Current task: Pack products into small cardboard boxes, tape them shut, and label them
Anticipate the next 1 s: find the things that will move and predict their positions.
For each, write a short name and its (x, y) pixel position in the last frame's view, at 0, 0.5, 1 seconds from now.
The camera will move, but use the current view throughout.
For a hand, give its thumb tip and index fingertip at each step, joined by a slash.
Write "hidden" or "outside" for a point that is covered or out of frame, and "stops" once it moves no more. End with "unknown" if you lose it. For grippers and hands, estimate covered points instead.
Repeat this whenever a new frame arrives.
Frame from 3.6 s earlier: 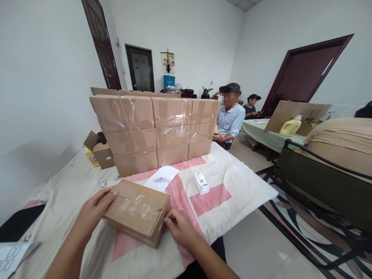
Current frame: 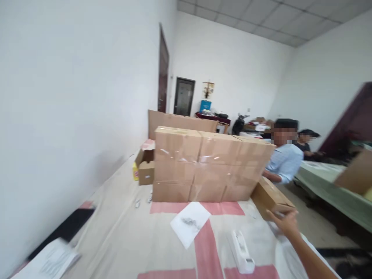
long cardboard box with flaps: (146, 168) (146, 168) (148, 161)
yellow product carton: (135, 171) (135, 171) (137, 163)

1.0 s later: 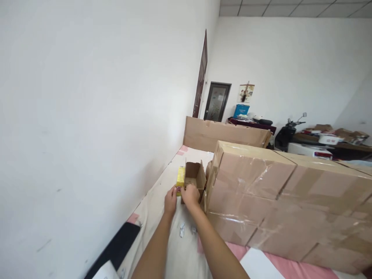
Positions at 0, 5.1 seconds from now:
long cardboard box with flaps: (195, 180) outside
right hand: (182, 189)/(185, 191) outside

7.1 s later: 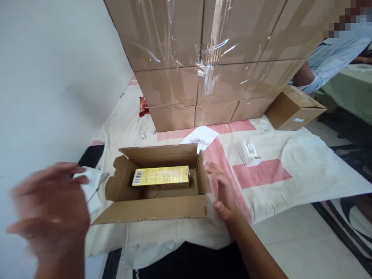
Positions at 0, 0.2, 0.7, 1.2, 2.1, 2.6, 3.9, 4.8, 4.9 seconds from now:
long cardboard box with flaps: (156, 186) (160, 178) (163, 177) (165, 178) (157, 182) stops
right hand: (214, 203)/(211, 173) (197, 199)/(190, 184) (198, 173)/(194, 162) (184, 190)/(183, 170) (258, 150)/(257, 156) (250, 154)/(251, 153) (263, 157)/(255, 159) (261, 158)/(259, 162) (263, 159)/(261, 163)

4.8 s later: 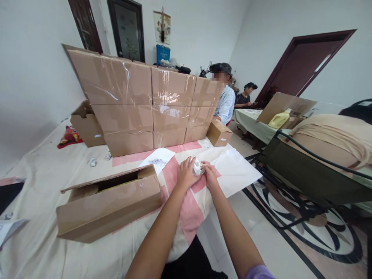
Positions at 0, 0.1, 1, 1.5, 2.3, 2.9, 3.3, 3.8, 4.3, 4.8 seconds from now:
left hand: (200, 174)/(196, 158) (200, 174)/(195, 157) (200, 173)/(194, 157) (201, 174)/(194, 157) (200, 174)/(194, 157) (200, 179)/(200, 161) (201, 178)/(205, 165) stops
right hand: (202, 166)/(202, 169) (204, 167)/(204, 170) (203, 168)/(205, 176) (203, 168)/(206, 176) (204, 168)/(205, 176) (203, 169)/(207, 178) stops

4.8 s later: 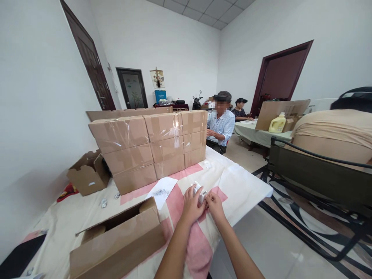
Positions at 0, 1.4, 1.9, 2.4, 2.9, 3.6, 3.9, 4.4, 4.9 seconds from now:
strip of clear tape: hidden hidden (203, 195) (201, 196) (199, 197) (198, 202) (199, 203) (197, 207) (197, 204)
left hand: (203, 202)/(203, 188) (203, 200)/(202, 186) (200, 197)/(204, 195) (200, 196)/(201, 197) (200, 197)/(199, 200) (199, 202)/(196, 205) (200, 205)/(197, 207) (199, 206)/(196, 208) (197, 205)/(194, 205)
right hand: (204, 194)/(209, 202) (205, 198)/(210, 204) (203, 196)/(209, 204) (202, 196)/(207, 202) (202, 199)/(204, 202) (201, 204)/(203, 202) (202, 204)/(203, 203) (199, 204)/(201, 202) (199, 203)/(200, 201)

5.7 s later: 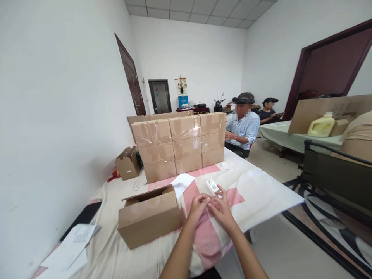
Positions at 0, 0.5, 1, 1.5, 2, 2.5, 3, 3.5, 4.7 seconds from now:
long cardboard box with flaps: (149, 217) (149, 217) (157, 214) (154, 216) (152, 215) (152, 213) (145, 208) (131, 202) (131, 202)
strip of clear tape: (209, 201) (211, 199) (158, 195) (161, 195) (165, 194) hidden hidden hidden hidden
left hand: (210, 197)/(211, 199) (208, 198)/(209, 201) (140, 195)/(142, 199) (159, 190)/(156, 197) (166, 194)/(164, 185) (166, 196)/(167, 183) (156, 187)/(158, 183) (185, 190)/(184, 185) (175, 187)/(175, 186)
right hand: (210, 202)/(209, 202) (214, 198)/(214, 200) (173, 200)/(176, 182) (173, 196)/(166, 196) (172, 198)/(166, 196) (201, 184)/(198, 187) (186, 183)/(186, 182) (187, 182)/(186, 182) (185, 180)/(186, 182)

